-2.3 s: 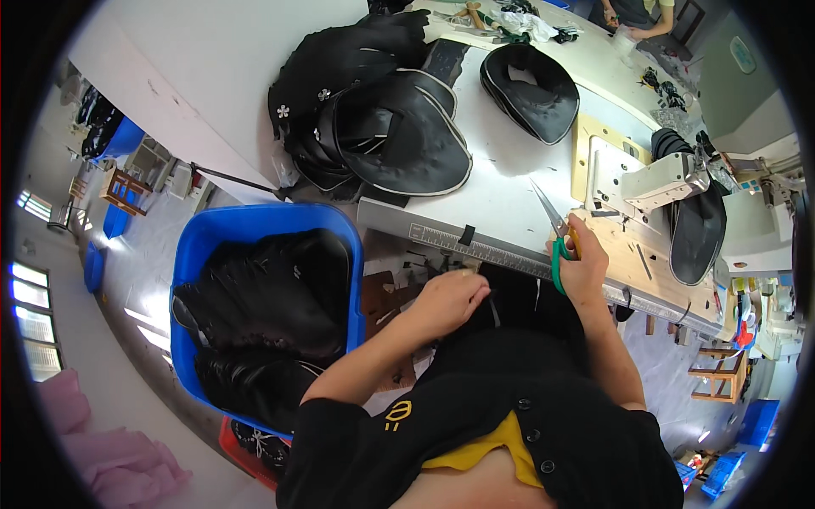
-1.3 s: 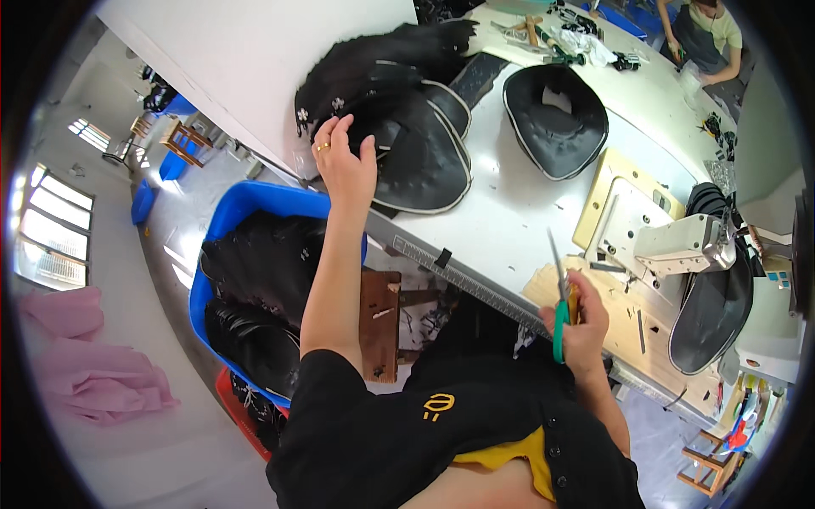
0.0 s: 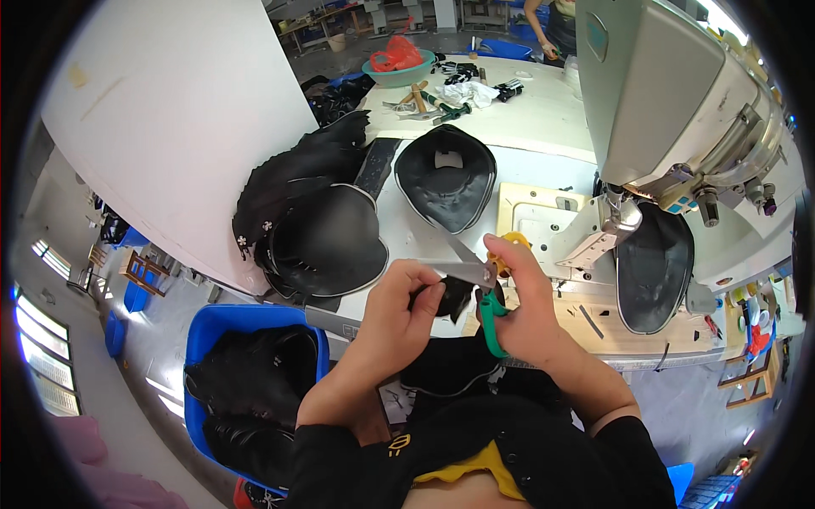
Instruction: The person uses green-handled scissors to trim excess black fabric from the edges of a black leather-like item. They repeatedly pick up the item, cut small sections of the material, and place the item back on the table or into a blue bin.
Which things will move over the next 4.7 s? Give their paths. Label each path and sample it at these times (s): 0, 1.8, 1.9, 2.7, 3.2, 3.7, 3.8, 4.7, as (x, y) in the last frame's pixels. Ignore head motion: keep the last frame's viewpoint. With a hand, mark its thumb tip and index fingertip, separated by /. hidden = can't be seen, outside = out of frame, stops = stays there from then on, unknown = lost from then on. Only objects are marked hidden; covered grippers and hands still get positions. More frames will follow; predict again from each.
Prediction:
green and yellow handled scissors: (488, 275) (471, 255) (475, 261) (520, 311) (509, 268) (468, 254) (470, 249) (487, 310)
black leather shoe upper with white edging: (448, 333) (432, 323) (434, 323) (455, 329) (464, 328) (467, 339) (461, 334) (439, 329)
left hand: (439, 289)/(429, 279) (445, 312)/(449, 307) (446, 313)/(450, 307) (458, 314)/(459, 305) (466, 336)/(454, 333) (440, 347)/(447, 308) (424, 331)/(426, 301) (416, 324)/(405, 298)
right hand: (476, 300)/(489, 238) (462, 299)/(461, 253) (468, 302)/(467, 255) (537, 326)/(525, 291) (497, 301)/(488, 258) (461, 295)/(444, 249) (465, 286)/(460, 236) (506, 320)/(483, 285)

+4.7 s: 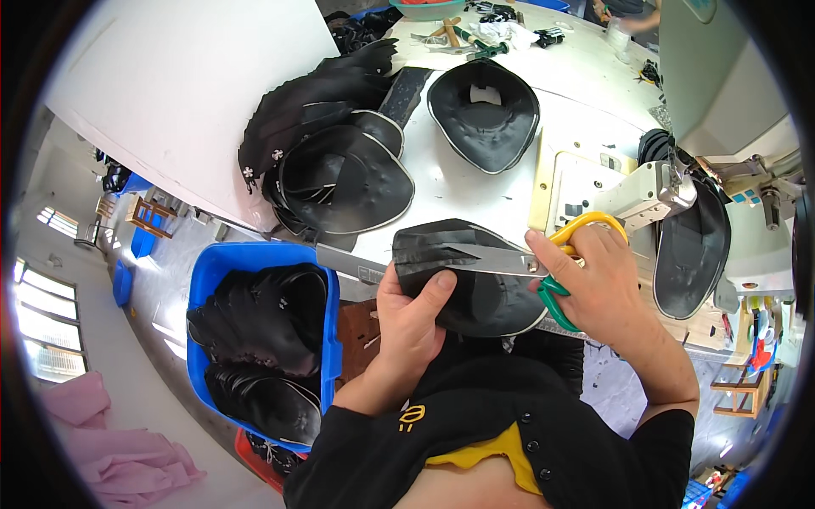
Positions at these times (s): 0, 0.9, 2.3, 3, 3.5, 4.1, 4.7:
green and yellow handled scissors: (531, 265) (543, 271) (551, 277) (529, 280) (543, 276) (528, 281) (534, 287)
black leather shoe upper with white edging: (469, 280) (482, 290) (481, 288) (486, 291) (477, 290) (475, 291) (485, 292)
left hand: (451, 274)/(438, 241) (462, 284)/(448, 275) (467, 283)/(459, 273) (472, 283)/(463, 268) (444, 269)/(433, 260) (449, 275)/(431, 247) (476, 299)/(461, 277)
right hand: (548, 278)/(533, 235) (552, 292)/(546, 241) (558, 297)/(551, 249) (530, 315)/(530, 256) (534, 321)/(541, 256) (528, 310)/(532, 258) (534, 324)/(534, 264)

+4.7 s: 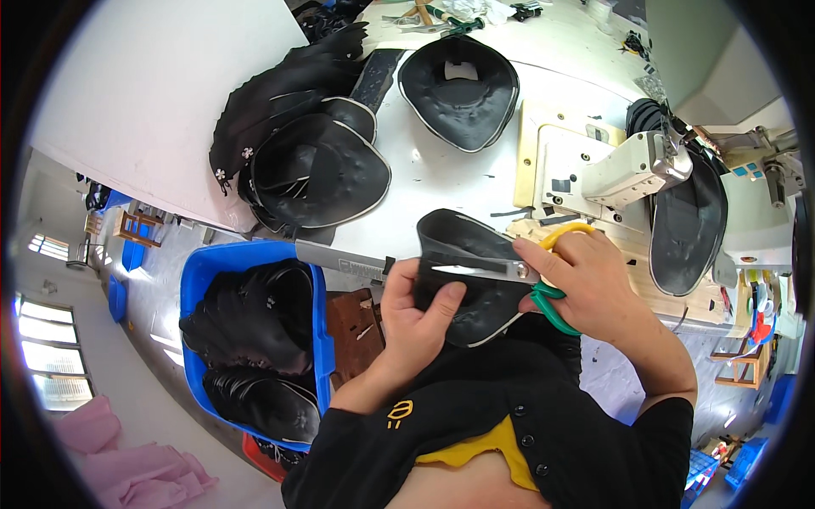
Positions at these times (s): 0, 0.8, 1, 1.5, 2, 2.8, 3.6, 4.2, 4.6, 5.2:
green and yellow handled scissors: (522, 271) (513, 264) (534, 248) (527, 260) (520, 260) (526, 240) (705, 302) (702, 267) (699, 250) (675, 303)
black leather shoe upper with white edging: (470, 280) (477, 285) (468, 280) (466, 280) (468, 276) (455, 240) (702, 252) (680, 217) (678, 207) (659, 240)
nested stack of black leather shoe uppers: (688, 214) (688, 214) (688, 214) (688, 214) (688, 214) (688, 214) (688, 214) (675, 213) (675, 203) (666, 224)
left hand: (460, 288)/(442, 266) (466, 286)/(452, 268) (436, 269)/(421, 247) (430, 267)/(417, 243) (423, 250)/(414, 226) (403, 204)/(396, 188) (677, 236)/(701, 202) (636, 277)/(660, 231) (641, 270)/(654, 211) (526, 255)/(523, 209)
right hand: (525, 310)/(520, 248) (524, 302)/(520, 239) (530, 293)/(532, 230) (528, 297)/(528, 239) (522, 304)/(521, 243) (521, 267)/(529, 221) (685, 305)/(701, 288) (685, 263)/(707, 258) (682, 247)/(705, 245) (659, 296)/(683, 286)

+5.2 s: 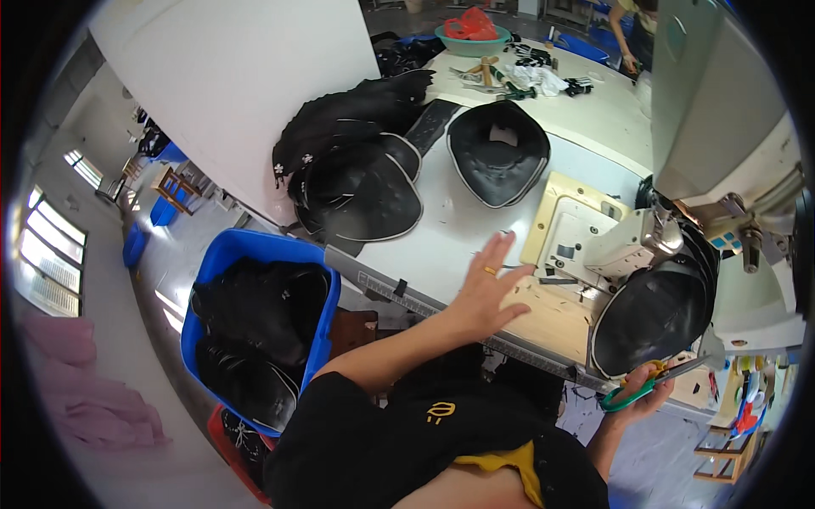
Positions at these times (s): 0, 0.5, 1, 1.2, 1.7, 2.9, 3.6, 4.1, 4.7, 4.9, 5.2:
green and yellow handled scissors: (656, 377) (661, 328) (678, 245) (693, 235) (689, 238) (574, 322) (522, 272) (503, 289) (525, 254) (518, 263) (518, 275)
black leather shoe upper with white edging: (651, 316) (638, 323) (676, 304) (679, 287) (675, 277) stops
black leather shoe upper with white edging: (364, 197) (364, 197) (364, 197) (364, 197) (364, 197) (364, 197) (474, 299) (495, 319) (494, 309) (479, 307) (468, 313)
nested stack of black leather shoe uppers: (660, 302) (654, 313) (674, 298) (677, 285) (674, 273) stops
left hand: (522, 306)/(527, 264) (429, 254)/(428, 238) (619, 363)/(646, 332) (632, 329)/(657, 295) (630, 307)/(657, 275) (317, 178)/(307, 168) (450, 208)/(460, 221) (493, 231)/(496, 242) (494, 286)/(494, 282) (499, 291)/(499, 289) (496, 296)/(495, 296)
right hand: (641, 368)/(667, 362) (642, 334)/(668, 322) (682, 234)/(702, 215) (679, 211)/(684, 197) (696, 217)/(698, 208) (559, 338)/(578, 304) (492, 317)/(526, 253) (507, 312)/(514, 264) (511, 281)/(522, 238) (506, 290)/(518, 245) (504, 300)/(516, 257)

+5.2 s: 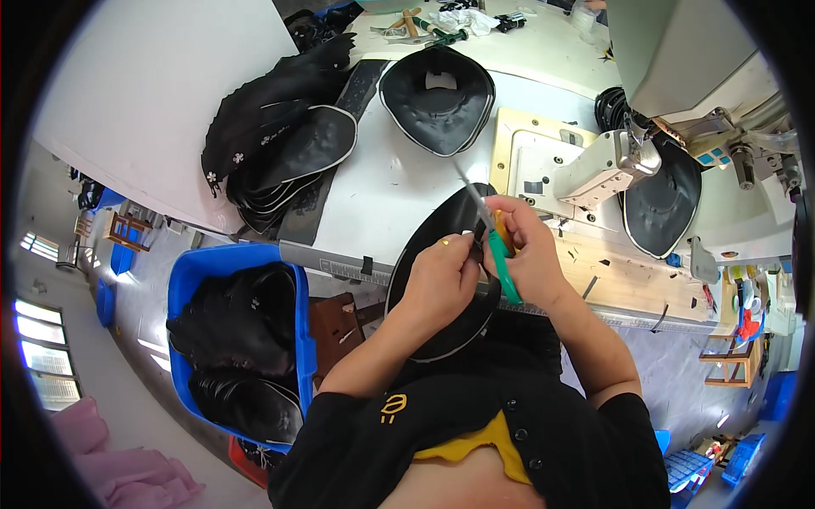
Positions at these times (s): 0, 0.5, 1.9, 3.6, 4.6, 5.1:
green and yellow handled scissors: (489, 224) (478, 233) (528, 250) (513, 236) (513, 230) (520, 230)
black leather shoe upper with white edging: (444, 275) (436, 283) (456, 261) (456, 264) (455, 260) (455, 268)
small piece of black tape: hidden hidden (449, 240) (461, 240) (366, 253) (369, 253)
left hand: (470, 252)/(469, 252) (463, 259)/(465, 258) (447, 241)/(452, 237) (459, 249)/(452, 247) (382, 272)/(374, 252) (456, 235)/(458, 224)
right hand: (480, 254)/(482, 205) (477, 260)/(473, 215) (545, 265)/(535, 229) (534, 247)/(517, 217) (522, 245)/(519, 214) (526, 246)/(525, 214)

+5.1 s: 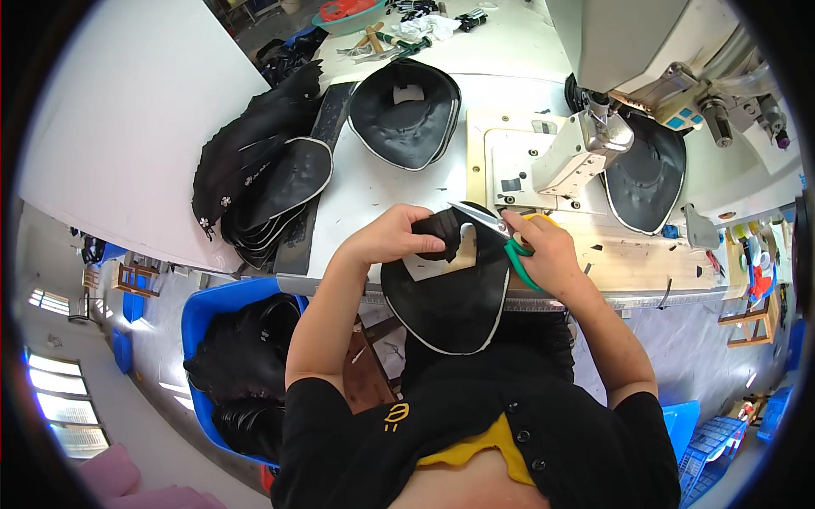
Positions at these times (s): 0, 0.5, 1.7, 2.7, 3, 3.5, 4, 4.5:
green and yellow handled scissors: (506, 229) (508, 254) (516, 273) (505, 274) (501, 276) (499, 277) (502, 283) (502, 273)
black leather shoe upper with white edging: (448, 276) (449, 258) (467, 283) (455, 286) (454, 287) (464, 288) (473, 288) (463, 290)
left hand: (441, 245)/(442, 234) (419, 245)/(412, 226) (453, 291)/(452, 274) (422, 278)/(412, 264) (421, 277)/(410, 263) (444, 291)/(428, 282) (459, 301)/(444, 293) (436, 280)/(422, 264)
right hand: (514, 244)/(508, 213) (527, 265)/(512, 226) (533, 289)/(514, 249) (512, 321)/(502, 256) (510, 312)/(501, 257) (511, 310)/(499, 257) (513, 309)/(499, 258) (513, 300)/(502, 251)

